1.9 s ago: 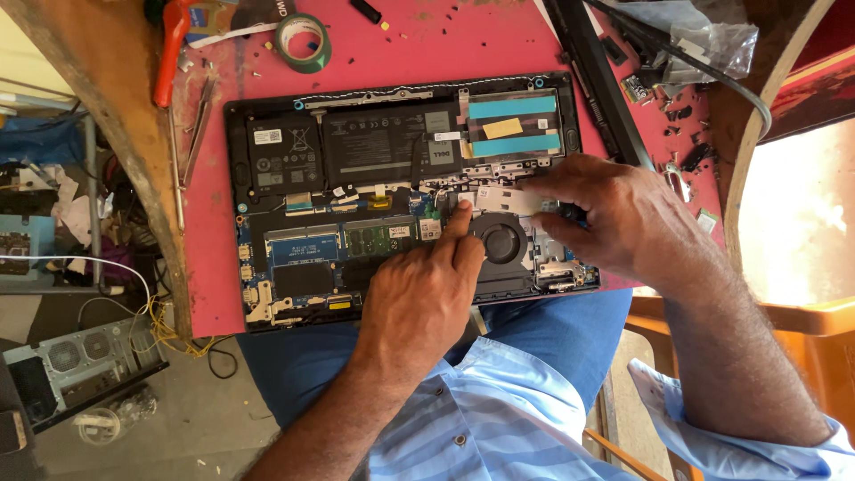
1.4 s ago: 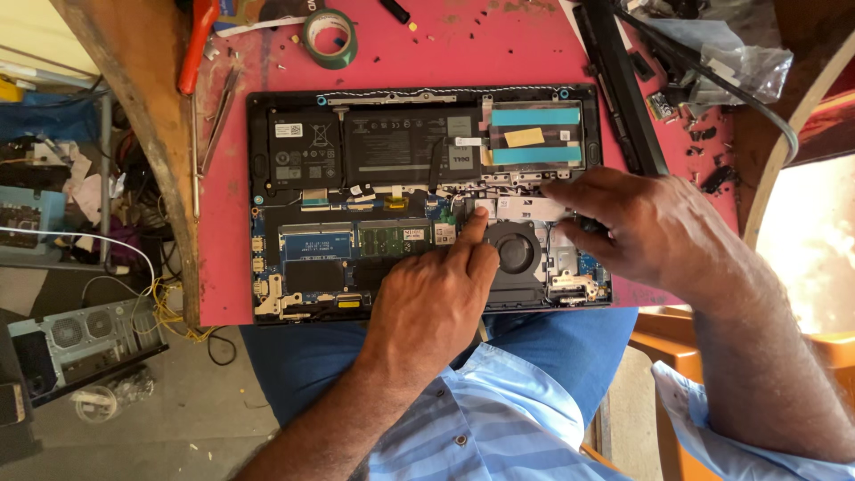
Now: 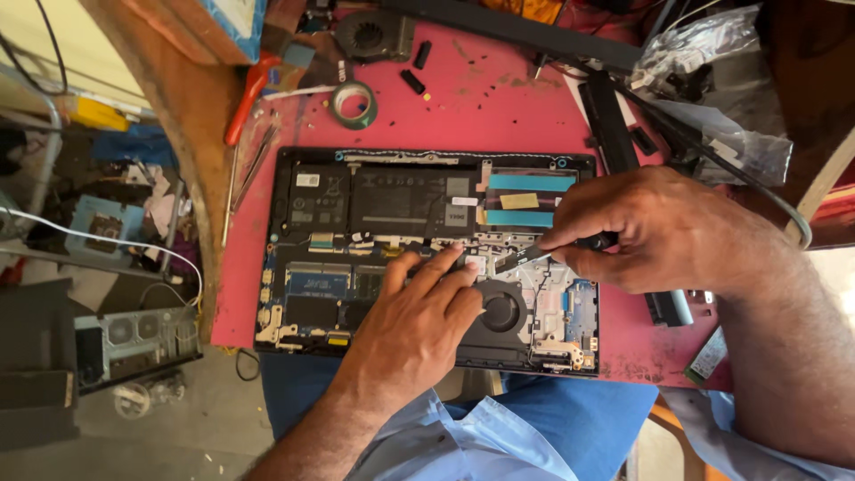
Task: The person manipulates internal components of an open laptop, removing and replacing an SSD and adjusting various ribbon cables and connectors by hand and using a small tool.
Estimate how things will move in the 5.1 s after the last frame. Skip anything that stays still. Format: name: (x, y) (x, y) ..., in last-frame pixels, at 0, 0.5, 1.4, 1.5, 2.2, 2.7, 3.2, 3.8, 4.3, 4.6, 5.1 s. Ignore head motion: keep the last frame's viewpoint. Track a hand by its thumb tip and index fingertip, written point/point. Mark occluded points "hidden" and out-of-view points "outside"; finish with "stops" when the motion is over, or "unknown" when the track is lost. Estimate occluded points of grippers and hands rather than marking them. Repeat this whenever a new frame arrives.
metal SSD cover plate: (521, 258) (574, 195) (558, 113) stops
black-handled screwdriver: (597, 240) (665, 216) (508, 247) (495, 261) (490, 266) (490, 261) (480, 253) (471, 240) (459, 253) (464, 263) (483, 248)
left hand: (466, 312)/(469, 301) (464, 316)/(465, 301) (463, 320)/(449, 314) (462, 320)/(450, 311) (462, 321)/(450, 312) (461, 317)/(450, 311) stops
right hand: (571, 267)/(539, 243) (620, 216)/(608, 192) (490, 245)/(477, 231) (475, 260)/(462, 246) (482, 262)/(457, 241) (492, 259)/(460, 243) (461, 247)/(449, 236) (454, 247)/(455, 241) (447, 257)/(437, 244) (455, 261)/(427, 253) (467, 244)/(444, 237)

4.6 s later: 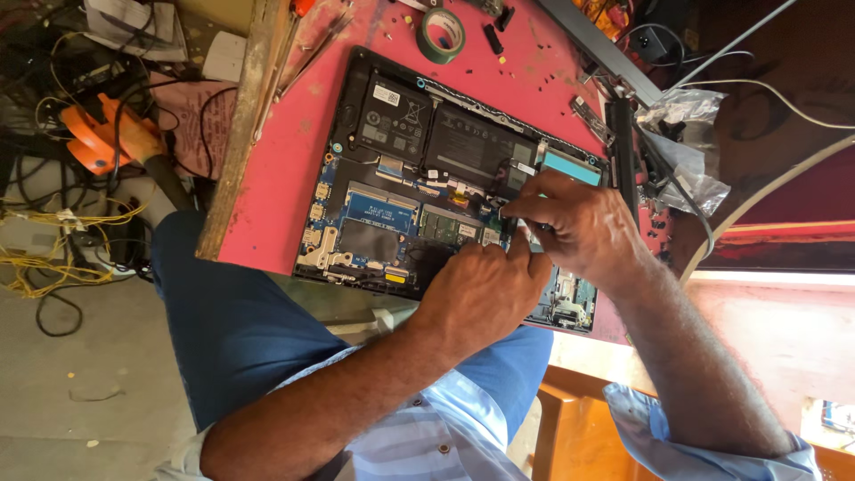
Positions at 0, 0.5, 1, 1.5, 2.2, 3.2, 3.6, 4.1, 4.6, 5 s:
black-handled screwdriver: (545, 227) (572, 217) (588, 224) (576, 237) (566, 203) (567, 216) (568, 220) (618, 261) (591, 249) (574, 247)
right hand: (528, 225)/(509, 212) (551, 211)/(537, 200) (557, 225)/(558, 212) (557, 230)/(548, 215) (546, 209)/(543, 202) (551, 217)/(545, 206) (555, 221)/(548, 210) (592, 251)/(595, 243) (576, 245)/(576, 235) (555, 241)/(557, 229)

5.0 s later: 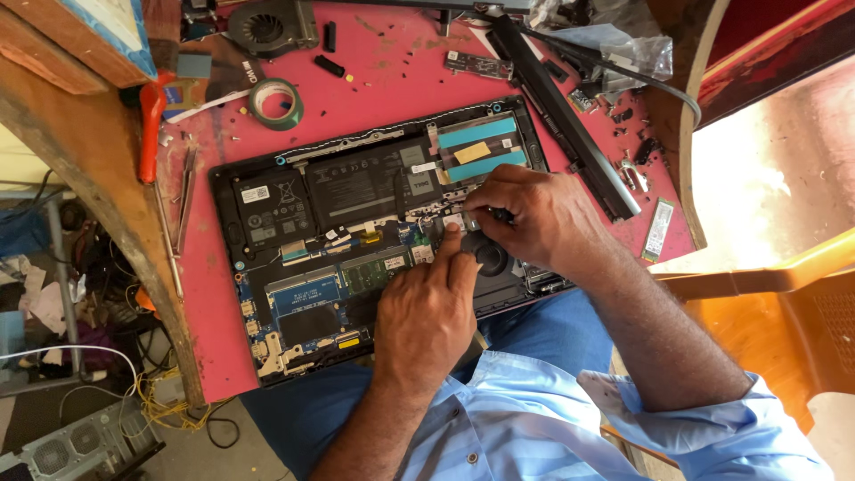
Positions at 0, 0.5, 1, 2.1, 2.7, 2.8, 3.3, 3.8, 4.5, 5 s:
black-handled screwdriver: (501, 214) (512, 228) (610, 208) (724, 260) (698, 277) (706, 277) (748, 278) (696, 312) (711, 306) (658, 319)
left hand: (474, 265)/(456, 271) (474, 266)/(457, 268) (473, 265)/(460, 269) (479, 263)/(469, 258) (479, 262)/(467, 264) (481, 262)/(470, 264) (474, 262)/(463, 274) (477, 268)/(469, 263) stops
right hand: (479, 218)/(473, 207) (493, 228)/(466, 217) (563, 202)/(563, 189) (676, 247)/(697, 237) (650, 256)/(665, 248) (660, 253)/(671, 249) (703, 255)/(706, 260) (663, 279)/(670, 275) (675, 267)/(687, 261) (617, 284)/(631, 277)

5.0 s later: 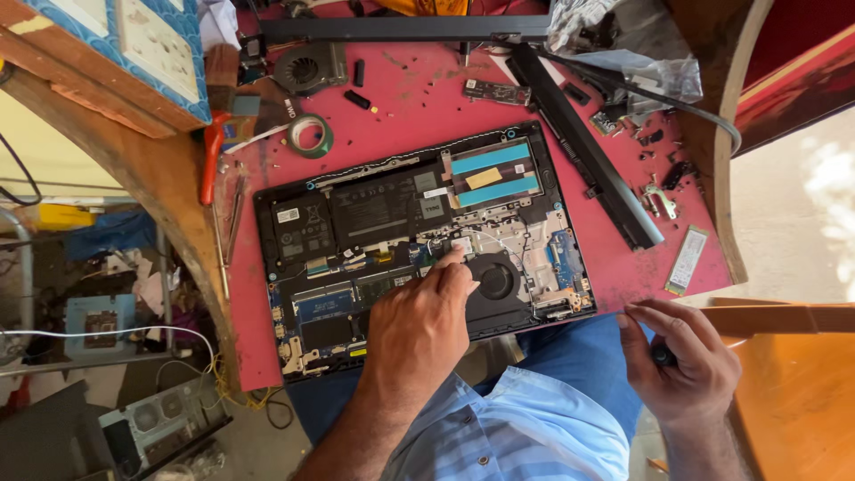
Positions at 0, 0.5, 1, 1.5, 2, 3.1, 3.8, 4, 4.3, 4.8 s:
metal SSD cover plate: (497, 92) (497, 92) (489, 89) (491, 86) (491, 92) (496, 235) (495, 235) (492, 233) stops
black-handled screwdriver: (663, 353) (581, 208) (515, 88) (515, 86) (511, 80) (534, 208) (533, 200) (531, 202) (525, 205) (527, 223)
left hand: (468, 280)/(457, 282) (465, 294)/(455, 292) (457, 297)/(453, 298) (465, 293)/(454, 297) (462, 293)/(454, 295) stops
right hand: (623, 312)/(637, 306) (513, 118)/(506, 93) (507, 102)/(490, 84) (505, 102)/(497, 72) (491, 98)/(499, 78) (505, 238)/(511, 229) (504, 228)/(509, 223) (500, 228)/(506, 223) (498, 235)/(500, 216) (510, 240)/(494, 218)

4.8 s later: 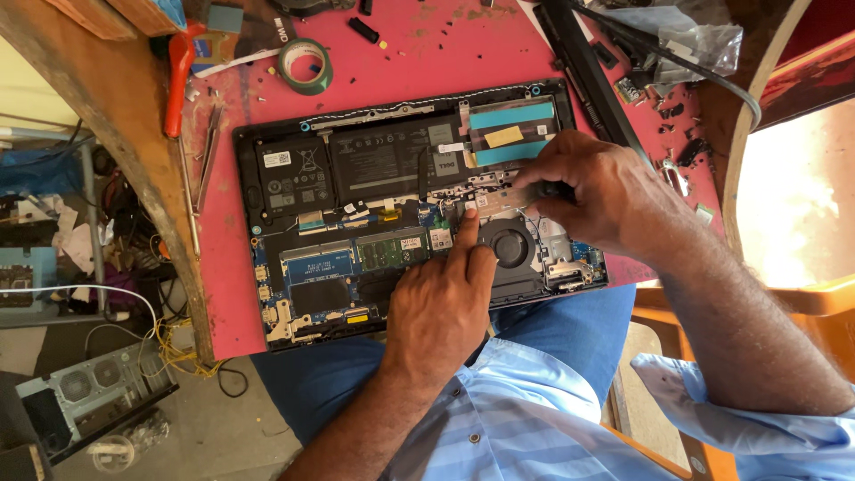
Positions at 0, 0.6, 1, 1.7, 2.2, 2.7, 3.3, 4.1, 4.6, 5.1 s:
black-handled screwdriver: (557, 191) (562, 192) (563, 196) (563, 183) (537, 176) (552, 192) (544, 188) (545, 197) (546, 187) (554, 188)
left hand: (476, 268)/(470, 268) (473, 266)/(469, 269) (486, 260)/(470, 265) (491, 264)/(486, 259) (498, 262)/(484, 258) (491, 266)/(480, 261) (477, 280)/(477, 270) (479, 276)/(474, 270) stops
right hand: (536, 208)/(521, 183) (536, 210)/(524, 183) (539, 214)/(525, 185) (546, 223)/(528, 185) (550, 218)/(520, 176) (542, 222)/(510, 185) (531, 224)/(505, 187) (537, 223)/(504, 193) (531, 220)/(509, 185) (544, 220)/(528, 182)

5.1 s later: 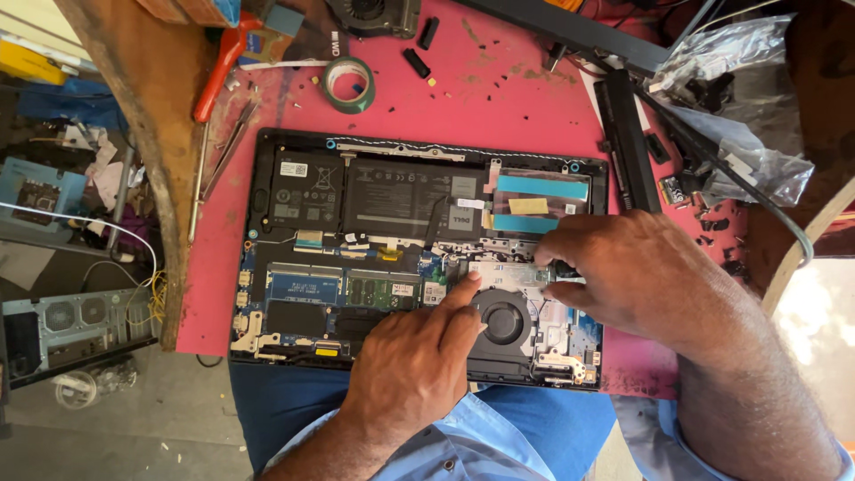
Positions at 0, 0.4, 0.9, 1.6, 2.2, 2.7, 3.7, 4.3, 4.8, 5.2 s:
black-handled screwdriver: (565, 271) (559, 275) (560, 278) (565, 292) (556, 283) (564, 285) hidden hidden hidden hidden
left hand: (461, 331)/(458, 325) (459, 329)/(458, 324) (458, 339)/(461, 331) (458, 341)/(461, 329) (457, 339)/(460, 332) (456, 338)/(459, 331) (460, 340)/(456, 332) (462, 343)/(452, 334) (499, 340)/(496, 324) (514, 336)/(505, 319)
right hand: (545, 300)/(541, 256) (543, 298)/(541, 267) (540, 295)/(536, 265) (537, 316)/(532, 281) (536, 304)/(546, 268) (539, 307)/(539, 270) (568, 293)/(483, 263) (572, 301)/(473, 266) (565, 289)/(478, 269) (543, 297)/(497, 239)

